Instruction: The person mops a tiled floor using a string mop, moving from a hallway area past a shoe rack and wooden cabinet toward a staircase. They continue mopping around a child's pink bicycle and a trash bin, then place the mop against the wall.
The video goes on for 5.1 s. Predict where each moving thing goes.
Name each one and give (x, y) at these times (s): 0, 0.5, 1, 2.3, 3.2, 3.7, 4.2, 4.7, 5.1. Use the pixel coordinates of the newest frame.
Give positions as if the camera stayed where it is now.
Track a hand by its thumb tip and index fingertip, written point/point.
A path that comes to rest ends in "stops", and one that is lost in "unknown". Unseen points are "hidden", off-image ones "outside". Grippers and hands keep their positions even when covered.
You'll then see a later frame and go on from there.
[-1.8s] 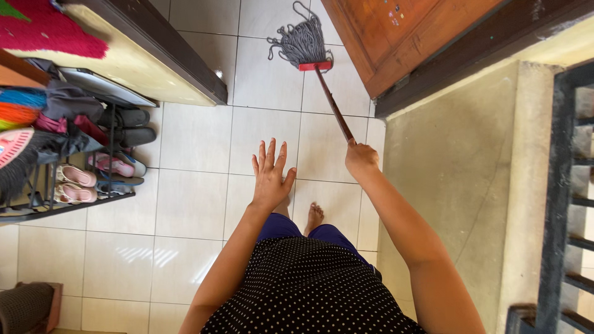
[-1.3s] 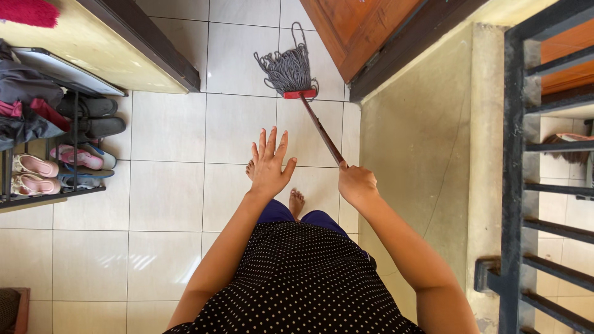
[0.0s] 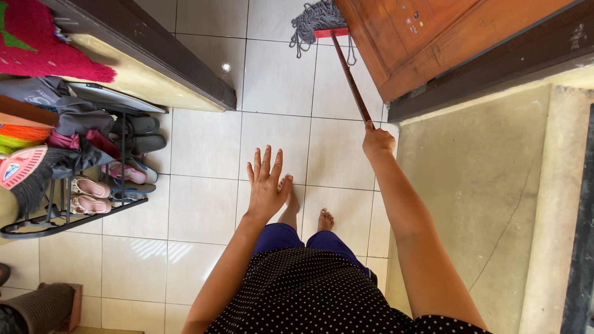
string mop with grey strands and red head: (332, 35) (353, 69) (383, 142) (352, 70) (346, 82) (371, 155) (389, 239) (383, 240) (356, 274)
left hand: (290, 178)/(281, 151) (318, 200)/(310, 174) (363, 236)/(361, 210) (334, 182)/(327, 155) (333, 202)/(324, 177) (366, 272)/(360, 247) (363, 325)/(358, 302) outside/(332, 325) outside
right hand: (373, 138)/(371, 120) (395, 176)/(394, 155) (440, 247)/(433, 222) (420, 154)/(422, 146) (407, 179)/(411, 163) (427, 254)/(431, 236) (432, 326)/(439, 302) (404, 318)/(406, 300) outside

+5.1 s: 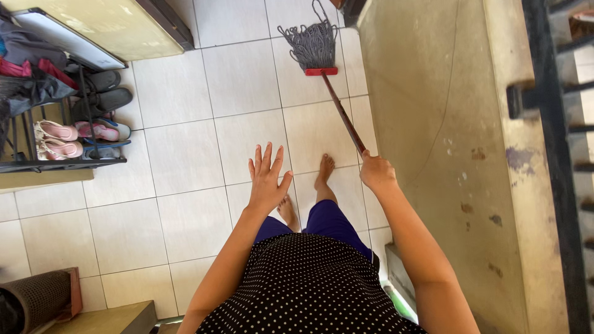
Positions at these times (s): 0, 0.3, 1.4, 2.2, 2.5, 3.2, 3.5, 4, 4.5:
string mop with grey strands and red head: (322, 73) (324, 118) (350, 30) (356, 38) (358, 85) (374, 141) (383, 111) (391, 41) (382, 33)
left hand: (291, 173)/(282, 148) (295, 191)/(289, 166) (318, 134)/(304, 109) (332, 156)/(321, 130) (333, 183)/(324, 157) (340, 204)/(334, 177) (347, 181)/(340, 154) (363, 152)/(351, 128) (361, 165)/(350, 142)
right hand: (369, 166)/(369, 152) (373, 210)/(371, 197) (379, 114)/(379, 108) (397, 128)/(394, 113) (403, 171)/(400, 159) (396, 208)/(400, 200) (397, 175)/(400, 170) (410, 111)/(412, 106) (410, 114)/(410, 104)

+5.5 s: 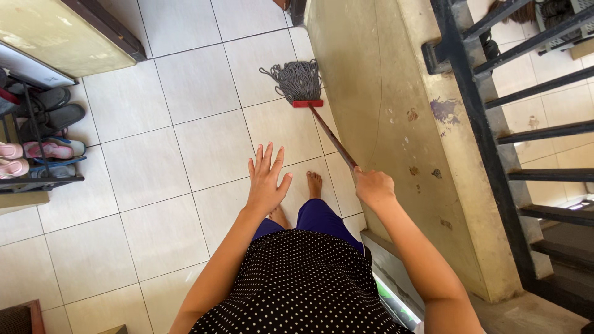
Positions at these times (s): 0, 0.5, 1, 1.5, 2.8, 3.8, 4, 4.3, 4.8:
string mop with grey strands and red head: (309, 105) (310, 71) (301, 17) (292, 35) (260, 97) (245, 20) (246, 37) (247, 75) (243, 128)
left hand: (290, 175)/(283, 148) (283, 154)/(271, 130) (278, 132)/(261, 112) (271, 155)/(253, 135) (256, 166)/(240, 144) (242, 142)/(221, 124) (244, 153)/(225, 134) (249, 173)/(232, 152) (249, 193)/(232, 170)
right hand: (365, 181)/(358, 167) (370, 142)/(368, 135) (339, 89)/(340, 88) (335, 113)/(335, 103) (337, 151)/(331, 144) (303, 103)/(299, 86) (301, 113)/(298, 99) (311, 147)/(305, 132) (317, 184)/(311, 174)

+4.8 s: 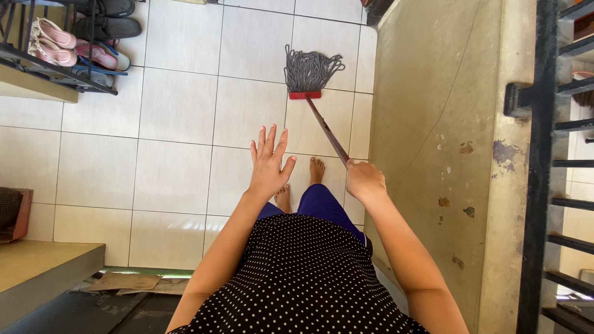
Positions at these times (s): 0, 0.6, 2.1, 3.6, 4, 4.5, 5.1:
string mop with grey strands and red head: (306, 96) (312, 62) (274, 33) outside outside outside (212, 74)
left hand: (293, 158)/(285, 131) (289, 133)/(278, 108) (236, 129)/(224, 102) (219, 86)/(202, 58) (219, 88)/(201, 62) (199, 103)/(180, 74) (178, 128)/(159, 98)
right hand: (356, 175)/(352, 165) (362, 133)/(358, 126) (310, 128)/(312, 113) (308, 79)/(309, 74) (301, 78)/(302, 62) (287, 92)/(288, 75) (263, 163)/(264, 151)

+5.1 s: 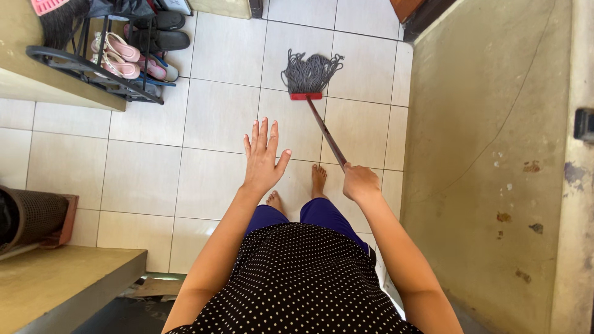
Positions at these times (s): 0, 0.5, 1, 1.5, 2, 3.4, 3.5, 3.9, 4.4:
string mop with grey strands and red head: (307, 97) (308, 103) (310, 50) (304, 2) (291, 13) (249, 77) (250, 65) (262, 10) outside
left hand: (290, 151)/(274, 123) (283, 154)/(265, 125) (284, 109)/(262, 80) (269, 107)/(247, 80) (248, 124)/(227, 96) (210, 136)/(195, 107) (210, 127)/(194, 97) (209, 90)/(189, 58) (210, 87)/(189, 56)
right hand: (354, 181)/(351, 170) (351, 181)/(347, 171) (353, 123)/(351, 115) (334, 94)/(334, 79) (321, 108)/(322, 91) (288, 155)/(287, 148) (288, 143)/(289, 136) (295, 94)/(296, 88) (299, 92)/(299, 73)

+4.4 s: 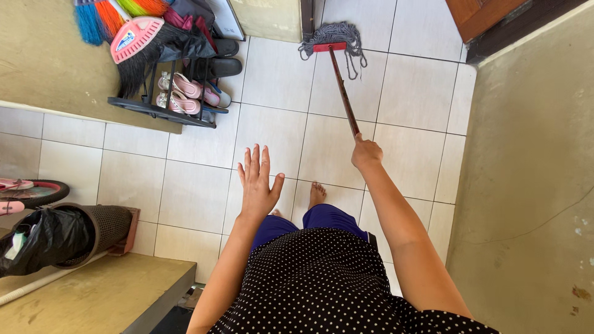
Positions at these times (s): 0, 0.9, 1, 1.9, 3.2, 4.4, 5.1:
string mop with grey strands and red head: (330, 49) (283, 135) (274, 150) (260, 139) (260, 81) (214, 148) (225, 57)
left hand: (283, 174)/(265, 147) (239, 217)/(229, 189) (236, 223)/(227, 195) (235, 215)/(226, 188) (225, 191)/(212, 164) (186, 214)/(178, 187) (184, 160)/(170, 133)
right hand: (360, 154)/(361, 132) (311, 230)/(314, 209) (307, 243)/(308, 220) (315, 216)/(317, 207) (302, 182)/(305, 162) (262, 235)/(265, 222) (265, 139)/(269, 131)

